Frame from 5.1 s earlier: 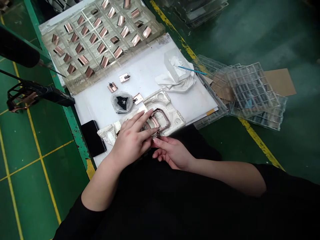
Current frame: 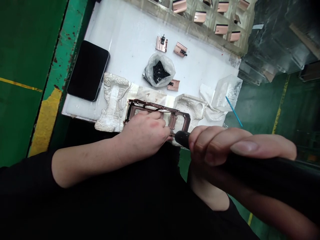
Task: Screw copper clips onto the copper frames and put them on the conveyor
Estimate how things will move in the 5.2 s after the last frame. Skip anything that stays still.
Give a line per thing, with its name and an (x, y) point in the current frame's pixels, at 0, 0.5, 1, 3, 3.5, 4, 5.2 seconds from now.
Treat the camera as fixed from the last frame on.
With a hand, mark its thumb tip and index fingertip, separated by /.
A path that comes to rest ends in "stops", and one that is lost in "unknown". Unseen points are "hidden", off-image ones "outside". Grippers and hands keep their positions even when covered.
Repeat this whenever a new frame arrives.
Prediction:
copper car-shaped frame: (158, 119) (158, 119) (158, 119) (163, 125) (161, 118) stops
black electric screwdriver: (262, 172) hidden hidden hidden hidden outside (310, 100)
left hand: (171, 137)/(160, 136) (170, 137)/(161, 137) (169, 137)/(160, 135) (174, 152)/(178, 155) (166, 112)/(166, 112) (173, 119)/(167, 112) (172, 114)/(170, 111)

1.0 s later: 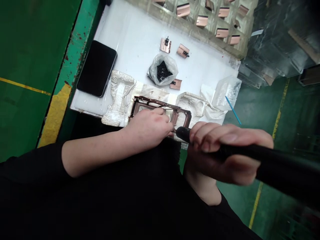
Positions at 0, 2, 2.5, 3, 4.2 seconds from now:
copper car-shaped frame: (161, 116) (168, 117) (164, 115) stops
black electric screwdriver: hidden hidden outside (310, 117) (293, 91)
left hand: (171, 133)/(162, 131) (177, 142)/(181, 145) (168, 109)/(169, 109) (175, 116)/(169, 109) (175, 111)/(172, 109)

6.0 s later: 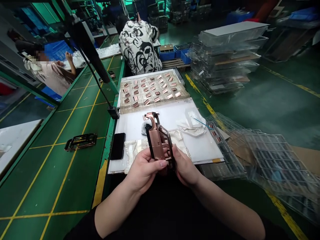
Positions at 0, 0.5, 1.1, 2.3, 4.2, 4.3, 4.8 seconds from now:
copper car-shaped frame: (159, 140) (154, 145) (143, 140) (121, 166) hidden (101, 148) (158, 152)
thin blue brush: (200, 122) (200, 122) (200, 122) (200, 122) (215, 111) (215, 106) (194, 153)
left hand: (171, 164)/(167, 150) (165, 176)/(162, 161) (139, 159)/(147, 140) (114, 184)/(126, 160) unknown
right hand: (171, 144)/(159, 149) (157, 151)/(158, 158) (148, 165)/(157, 140) (134, 184)/(130, 173) (212, 112)/(211, 111) (225, 110)/(225, 108) (219, 157)/(228, 151)

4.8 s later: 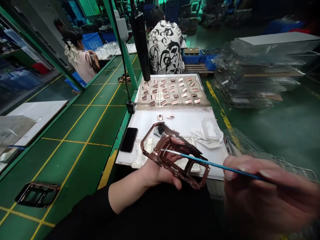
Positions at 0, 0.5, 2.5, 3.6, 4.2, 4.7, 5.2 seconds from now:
copper car-shaped frame: (174, 155) (175, 156) (171, 159) (162, 154) stops
thin blue brush: (225, 168) (211, 169) hidden (225, 134) (220, 135) stops
left hand: (186, 190)/(182, 138) (183, 192)/(181, 142) (177, 202)/(180, 145) (166, 151)/(164, 147) (162, 147)/(160, 145) unknown
right hand: (251, 179)/(264, 175) (235, 177)/(243, 174) unknown

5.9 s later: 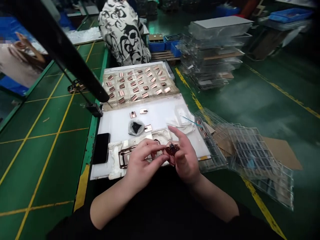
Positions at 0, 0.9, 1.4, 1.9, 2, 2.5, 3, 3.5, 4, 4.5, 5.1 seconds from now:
copper car-shaped frame: (138, 155) (144, 154) (144, 153) (145, 154) (146, 155) (147, 154) (142, 156) (144, 156) (142, 157) (142, 156) (144, 154)
copper clip: (171, 149) (145, 141) (149, 140) (149, 142) (149, 142) hidden hidden hidden hidden hidden hidden
copper clip: hidden hidden hidden hidden hidden hidden hidden hidden hidden (147, 107) (157, 173)
left hand: (166, 156)/(166, 148) (144, 141)/(147, 141) (148, 141)/(150, 145) (147, 141)/(149, 145) (148, 143)/(151, 143) (138, 155)/(142, 146) (121, 171)/(125, 162) (135, 164)/(139, 157) (136, 183)/(141, 173) (131, 170)/(135, 164) (151, 171)/(156, 172)
right hand: (174, 154)/(167, 128) (163, 145)/(160, 144) (163, 144)/(159, 142) (157, 155)/(152, 147) (157, 156)/(153, 148) (153, 117)/(155, 118) unknown

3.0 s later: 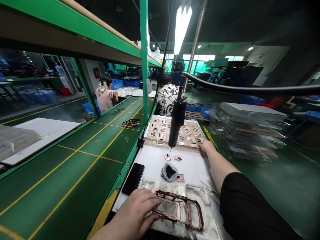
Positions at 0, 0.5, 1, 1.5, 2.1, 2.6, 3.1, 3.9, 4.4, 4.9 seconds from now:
copper car-shaped frame: (175, 209) (178, 210) (177, 209) (178, 209) (179, 207) (179, 207) (179, 207) (183, 208) (183, 209) (179, 207)
copper clip: hidden hidden hidden (193, 157) outside outside (190, 236) (191, 224) (183, 225) hidden
left hand: (156, 215)/(163, 205) (176, 214)/(181, 207) outside/(184, 230) (176, 219)/(180, 213) (197, 235)/(204, 239) outside outside (182, 222)/(192, 221) outside/(192, 223) (170, 168)/(167, 167)

